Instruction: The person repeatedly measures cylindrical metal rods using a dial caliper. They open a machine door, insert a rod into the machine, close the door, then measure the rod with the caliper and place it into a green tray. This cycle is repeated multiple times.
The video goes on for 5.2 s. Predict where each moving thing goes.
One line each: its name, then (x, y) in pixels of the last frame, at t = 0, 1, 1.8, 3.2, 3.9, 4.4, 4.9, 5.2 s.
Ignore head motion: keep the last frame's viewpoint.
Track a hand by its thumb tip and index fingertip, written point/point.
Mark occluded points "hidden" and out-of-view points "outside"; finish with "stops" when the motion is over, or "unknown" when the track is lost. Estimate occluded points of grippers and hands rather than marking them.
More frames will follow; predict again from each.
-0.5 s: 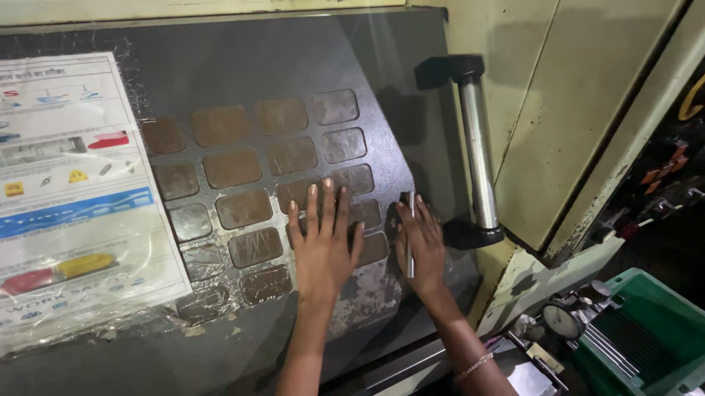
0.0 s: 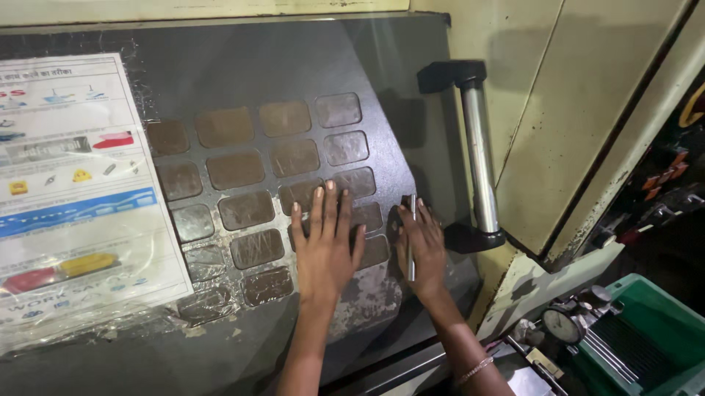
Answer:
grey sliding machine door with handle: (246, 209) (246, 209) (246, 209) (246, 209) (246, 209) (246, 209) (254, 202) (261, 200)
cylindrical metal rod: (412, 238) (415, 238) (418, 237) (416, 237) (415, 236) (431, 288) (492, 328) (502, 342)
left hand: (362, 226)/(344, 191) (364, 224)/(347, 190) (367, 225)/(350, 190) (365, 226)/(349, 191) (365, 223)/(348, 190) (385, 237)/(378, 205) (486, 172)/(478, 179) (479, 177)/(470, 173)
right hand: (404, 230)/(403, 207) (407, 230)/(406, 206) (410, 229)/(408, 207) (408, 230)/(408, 206) (406, 229)/(406, 206) (420, 273)/(425, 256) (510, 305)/(502, 297) (502, 313)/(484, 309)

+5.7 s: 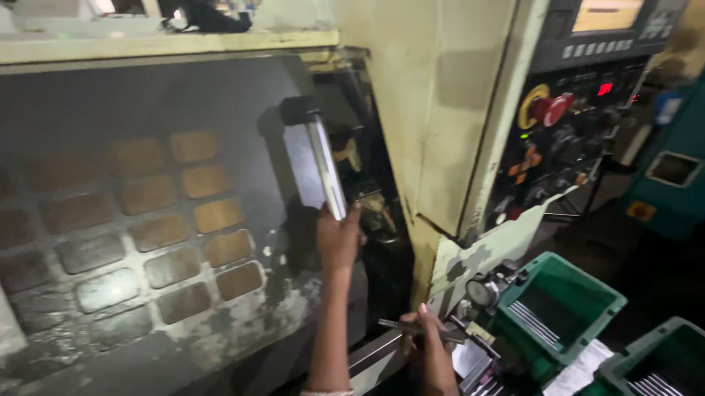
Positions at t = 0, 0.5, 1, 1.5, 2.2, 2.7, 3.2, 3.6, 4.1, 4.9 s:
grey sliding machine door with handle: (123, 244) (51, 266) outside outside outside outside outside outside outside outside
cylindrical metal rod: (421, 331) (393, 317) (386, 308) (324, 288) (304, 249) (295, 260) (284, 261) (280, 257) (274, 255) (271, 257)
cylindrical metal rod: hidden hidden (277, 230) (277, 230) (277, 230) (313, 227) (300, 228) (317, 231) (312, 225) (309, 231)
left hand: (356, 204)/(348, 204) (277, 236)/(268, 239) (220, 258)/(214, 271) (176, 236)/(142, 243) (214, 238)/(183, 250) (212, 245)/(179, 261) (217, 245)/(185, 262) (217, 245)/(186, 263) (208, 249)/(173, 268) (203, 249)/(171, 272)
right hand: (424, 310)/(405, 321) (393, 293)/(377, 314) (383, 284)/(371, 308) (307, 259)/(307, 272) (312, 211)/(294, 220) (310, 219)/(296, 224) (286, 231)/(279, 239) (291, 239)/(300, 238) (282, 247)/(285, 243) (279, 250)/(282, 250)

